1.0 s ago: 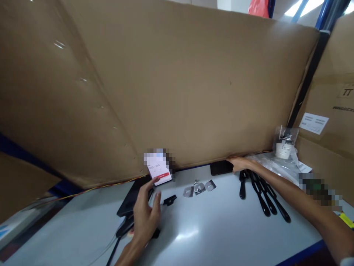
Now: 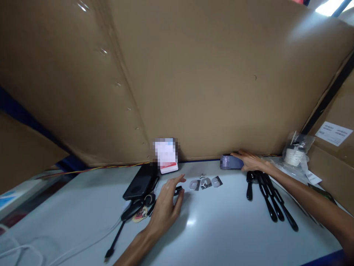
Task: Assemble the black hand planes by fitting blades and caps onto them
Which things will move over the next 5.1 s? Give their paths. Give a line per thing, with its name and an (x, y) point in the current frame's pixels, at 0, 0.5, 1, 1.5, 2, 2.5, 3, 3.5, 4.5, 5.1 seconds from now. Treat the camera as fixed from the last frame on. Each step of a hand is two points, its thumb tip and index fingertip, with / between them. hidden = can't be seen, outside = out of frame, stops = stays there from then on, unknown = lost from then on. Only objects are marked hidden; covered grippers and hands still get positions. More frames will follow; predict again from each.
black hand plane with fitted cap: (250, 180) (250, 180) (250, 180) (250, 180) (249, 180) (229, 189) (227, 189) (246, 184) (261, 180) (261, 180)
black hand plane: (265, 194) (265, 194) (265, 194) (265, 194) (265, 194) (265, 194) (265, 191) (269, 200) (212, 208) (205, 206)
black hand plane: (272, 195) (272, 195) (272, 195) (272, 195) (272, 195) (272, 195) (272, 193) (274, 199) (217, 204) (211, 202)
black hand plane: (280, 201) (280, 201) (280, 201) (280, 201) (280, 201) (280, 201) (277, 198) (278, 201) (220, 202) (220, 210)
left hand: (181, 189)/(185, 176) (174, 188)/(181, 180) (196, 200)/(200, 188) (191, 196)/(194, 186) (192, 196)/(197, 188) (193, 196)/(198, 187) (215, 216)/(223, 211) (233, 201)/(239, 201) (210, 174)/(214, 171) (211, 228)/(219, 203)
right hand: (244, 168)/(232, 154) (243, 167)/(238, 161) (258, 192)/(256, 176) (249, 190)/(249, 176) (249, 178)/(251, 175) (236, 179)/(238, 179) (269, 216)/(265, 204) (267, 213)/(267, 197) (220, 224)/(215, 204) (216, 187)/(211, 177)

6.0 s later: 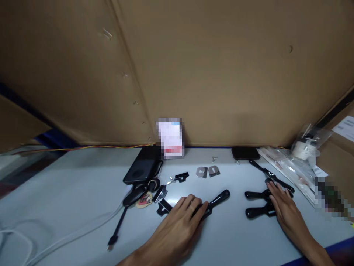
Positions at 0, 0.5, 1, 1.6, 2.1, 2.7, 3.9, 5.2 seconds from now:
black hand plane: (206, 209) (222, 220) (213, 213) (214, 213) (215, 212) (214, 211) (213, 209) (212, 208)
black hand plane: (268, 194) (249, 177) stops
black hand plane: (270, 211) (249, 187) stops
slotted steel blade: (213, 171) (213, 171) (213, 171) (217, 172) (221, 186) (218, 187) (217, 196) (213, 200)
left hand: (199, 220)/(212, 205) (210, 222)/(230, 214) (209, 218)/(214, 202) (207, 215)/(215, 203) (206, 217)/(212, 205) (205, 218)/(209, 211) (206, 218)/(211, 207) (205, 217)/(207, 208)
right hand: (270, 198)/(266, 182) (235, 165)/(233, 165) (214, 156)/(211, 154) (217, 177)/(213, 167) (218, 191)/(222, 187) (219, 186)/(219, 186) (219, 194)/(216, 192) (216, 194)/(211, 198)

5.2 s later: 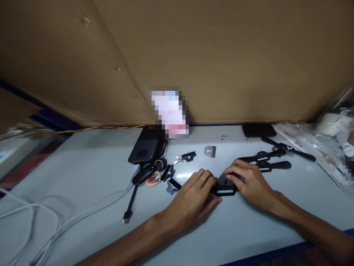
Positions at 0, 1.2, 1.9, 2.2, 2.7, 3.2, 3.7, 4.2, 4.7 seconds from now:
black plane cap: (189, 156) (189, 156) (189, 156) (189, 156) (229, 159) (227, 180) (225, 184) stops
small silver thumbscrew: (224, 137) (224, 137) (224, 137) (224, 137) (224, 137) (224, 137) (224, 137) (225, 138) (229, 149)
right hand: (228, 174)/(222, 177) (252, 145)/(246, 146) (250, 146)/(246, 146) (196, 156)/(193, 155) (223, 157)/(220, 155) (230, 177)/(226, 177) (224, 178)/(223, 184) (228, 139)/(228, 137) (232, 149)/(226, 151)

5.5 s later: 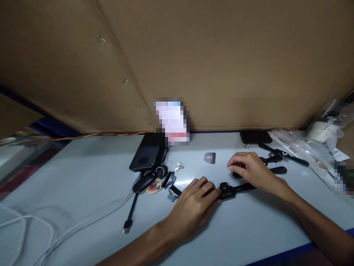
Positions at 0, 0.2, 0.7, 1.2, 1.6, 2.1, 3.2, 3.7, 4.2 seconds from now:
left hand: (218, 197)/(221, 195) (218, 197)/(221, 195) (217, 197)/(220, 197) (217, 196)/(217, 191) (217, 197)/(218, 192) (217, 197)/(224, 185) (218, 197)/(222, 187) (218, 197)/(222, 186) (217, 195)/(219, 193)
right hand: (229, 167)/(227, 171) (224, 181)/(223, 186) (227, 185)/(223, 193) (224, 183)/(217, 187) (226, 176)/(229, 187) (222, 186)/(226, 189) (222, 190)/(229, 194) (224, 191)/(231, 195) (230, 187)/(234, 190)

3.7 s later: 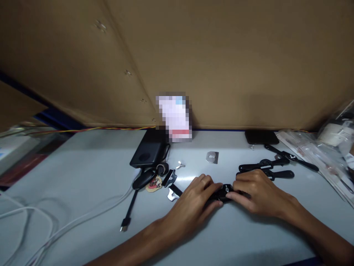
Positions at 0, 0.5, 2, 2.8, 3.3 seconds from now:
left hand: (220, 200)/(225, 188) (219, 197)/(221, 195) (220, 199)/(224, 189) stops
right hand: (227, 194)/(234, 198) (233, 189)/(237, 193) (231, 192)/(238, 200) (229, 196)/(242, 204) (231, 192)/(233, 194)

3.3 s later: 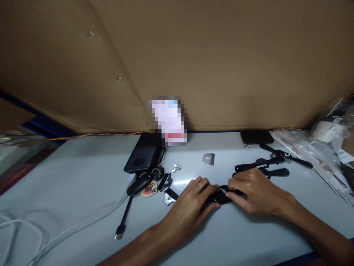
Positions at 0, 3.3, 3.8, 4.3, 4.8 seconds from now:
black hand plane: (222, 195) (238, 202) (235, 200) (235, 202) (229, 201)
slotted steel blade: hidden hidden hidden (234, 152) (219, 151)
left hand: (215, 200)/(221, 189) (217, 204)/(220, 189) (215, 204)/(220, 189) (217, 203)/(222, 190) (212, 196)/(219, 182)

